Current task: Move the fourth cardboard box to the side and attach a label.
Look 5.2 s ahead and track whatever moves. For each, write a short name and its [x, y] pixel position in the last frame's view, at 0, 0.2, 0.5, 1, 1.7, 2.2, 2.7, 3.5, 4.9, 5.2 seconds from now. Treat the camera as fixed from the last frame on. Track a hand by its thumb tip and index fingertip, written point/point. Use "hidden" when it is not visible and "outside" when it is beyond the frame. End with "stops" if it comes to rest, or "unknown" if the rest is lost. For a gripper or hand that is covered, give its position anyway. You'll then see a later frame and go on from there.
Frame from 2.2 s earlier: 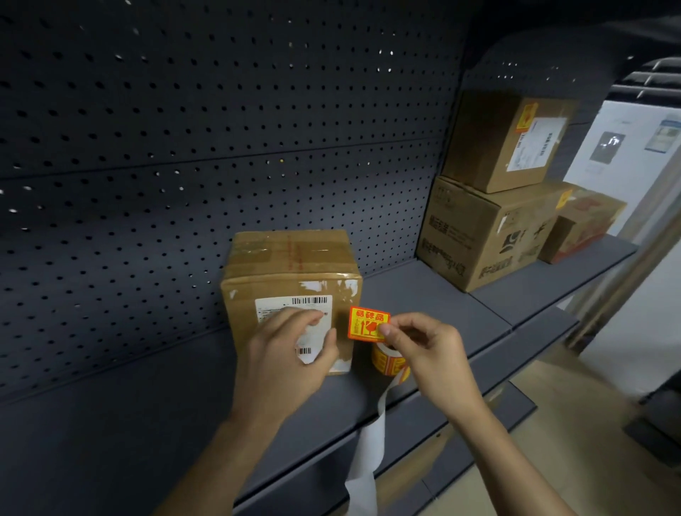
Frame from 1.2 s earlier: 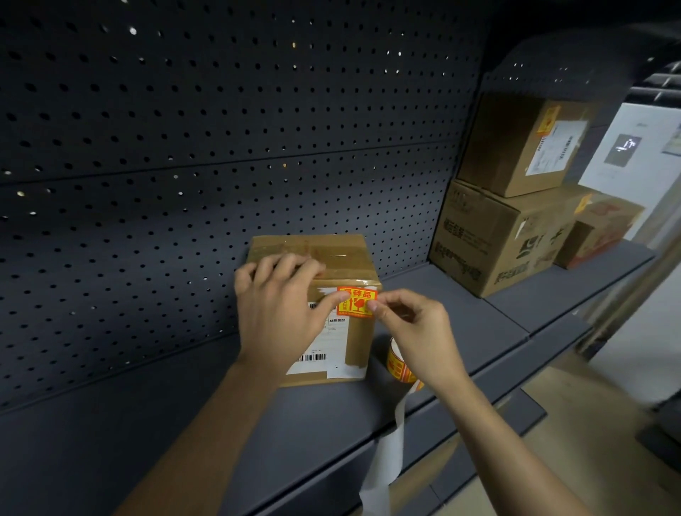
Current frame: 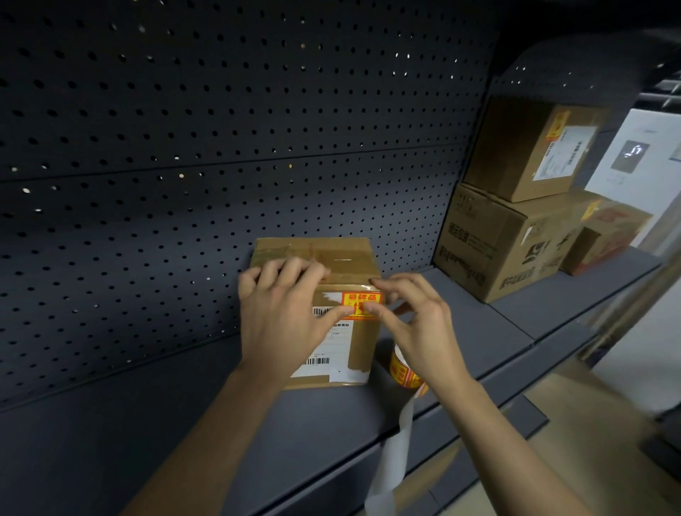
small cardboard box with white shipping labels: [318, 309] [317, 309] [318, 309] [317, 313] [303, 318] [313, 314] [313, 312] [317, 311] stops
yellow and red fragile sticker: [362, 305] [361, 305] [362, 307] [355, 311] [311, 323] hidden hidden hidden hidden hidden
roll of fragile stickers with trailing backing paper: [405, 369] [405, 369] [405, 369] [405, 369] [405, 369] [405, 369] [405, 369] [405, 369] [425, 360] [419, 357]
left hand: [356, 307]/[322, 276] [355, 311]/[322, 276] [353, 320]/[320, 278] [342, 316]/[323, 274] [342, 299]/[274, 271] [289, 289]/[301, 257] [305, 323]/[237, 287] [274, 274]/[276, 254] [420, 360]/[416, 360] [422, 384]/[415, 393]
right hand: [368, 304]/[372, 282] [368, 308]/[374, 282] [366, 316]/[372, 283] [388, 294]/[387, 263] [363, 257]/[351, 260] [360, 293]/[352, 280] [360, 224]/[356, 227] [384, 281]/[376, 272] [436, 386]/[429, 383] [435, 381]/[430, 380]

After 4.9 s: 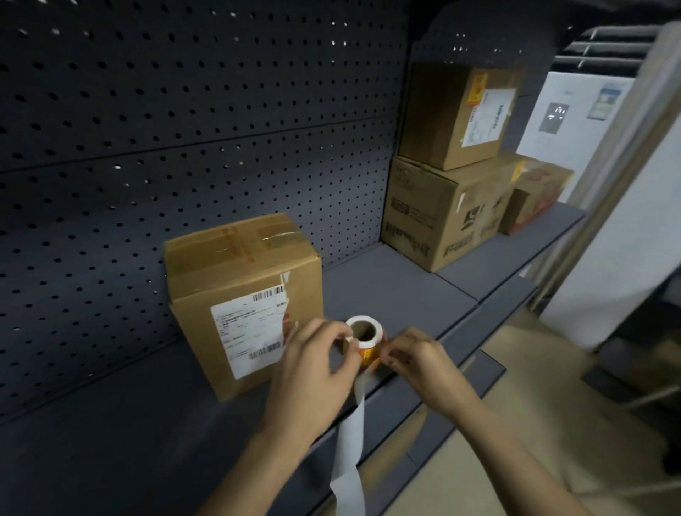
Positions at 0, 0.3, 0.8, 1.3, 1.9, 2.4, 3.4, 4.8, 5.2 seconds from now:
yellow and red fragile sticker: hidden hidden [368, 367] [382, 360] [400, 351] [360, 336] [316, 336] [299, 286] [298, 284]
roll of fragile stickers with trailing backing paper: [364, 339] [361, 336] [360, 339] [358, 342] [351, 341] [353, 355] stops
left hand: [356, 341]/[355, 340] [368, 362]/[361, 372] [358, 374]/[364, 383] [365, 376]/[374, 384] [333, 373]/[337, 387] [359, 340]/[370, 341] [303, 341]/[308, 344] [287, 282]/[261, 258] [280, 275]/[261, 262]
right hand: [384, 361]/[377, 359] [382, 356]/[377, 357] [374, 365]/[375, 359] [368, 374]/[366, 376] [419, 350]/[417, 360] [373, 345]/[374, 348] [335, 331]/[329, 327] [315, 281]/[313, 283] [313, 278]/[312, 279]

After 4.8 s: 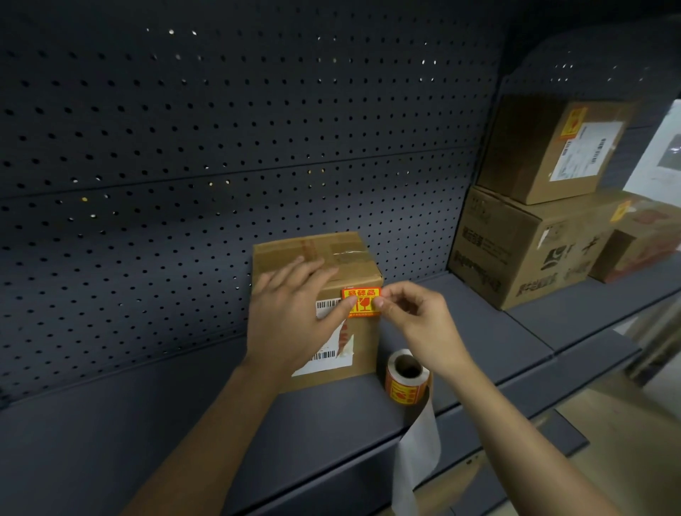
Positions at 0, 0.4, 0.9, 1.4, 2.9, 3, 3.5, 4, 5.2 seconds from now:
small cardboard box with white shipping labels: [317, 309] [317, 307] [316, 307] [316, 306] [318, 307] [319, 306] [317, 305] [318, 307] outside
yellow and red fragile sticker: [362, 302] [361, 300] [360, 300] [361, 299] [363, 301] [363, 301] [358, 297] [362, 297] outside
left hand: [352, 297]/[332, 272] [346, 289]/[331, 275] [348, 288]/[330, 276] [352, 286]/[329, 276] [356, 294]/[331, 278] [356, 290]/[331, 278] [334, 285]/[322, 258] [300, 324]/[287, 304] outside
right hand: [378, 300]/[375, 302] [376, 297]/[375, 297] [379, 297]/[384, 298] [371, 288]/[368, 273] [374, 298]/[371, 280] [373, 294]/[372, 282] [367, 294]/[375, 264] [344, 329]/[353, 299] outside

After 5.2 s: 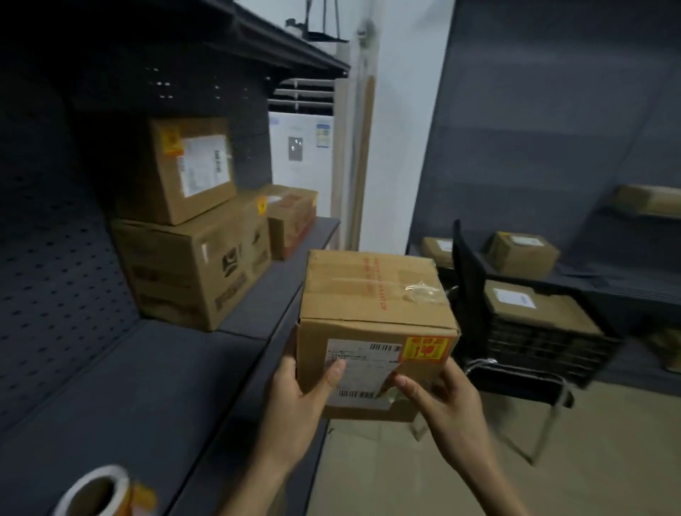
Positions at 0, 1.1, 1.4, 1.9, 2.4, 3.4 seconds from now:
small cardboard box with white shipping labels: [375, 334] [396, 221] [387, 200] [352, 163] [288, 157] [264, 160]
yellow and red fragile sticker: [426, 348] [420, 221] [408, 199] [369, 162] [302, 148] [269, 146]
left hand: [344, 367]/[333, 353] [380, 228]/[374, 225] [374, 208]/[368, 205] [346, 173]/[334, 168] [287, 163]/[272, 157] [265, 169]/[242, 162]
right hand: [399, 380]/[406, 349] [407, 237]/[411, 226] [399, 213]/[401, 203] [366, 174]/[363, 165] [303, 166]/[294, 158] [277, 166]/[266, 153]

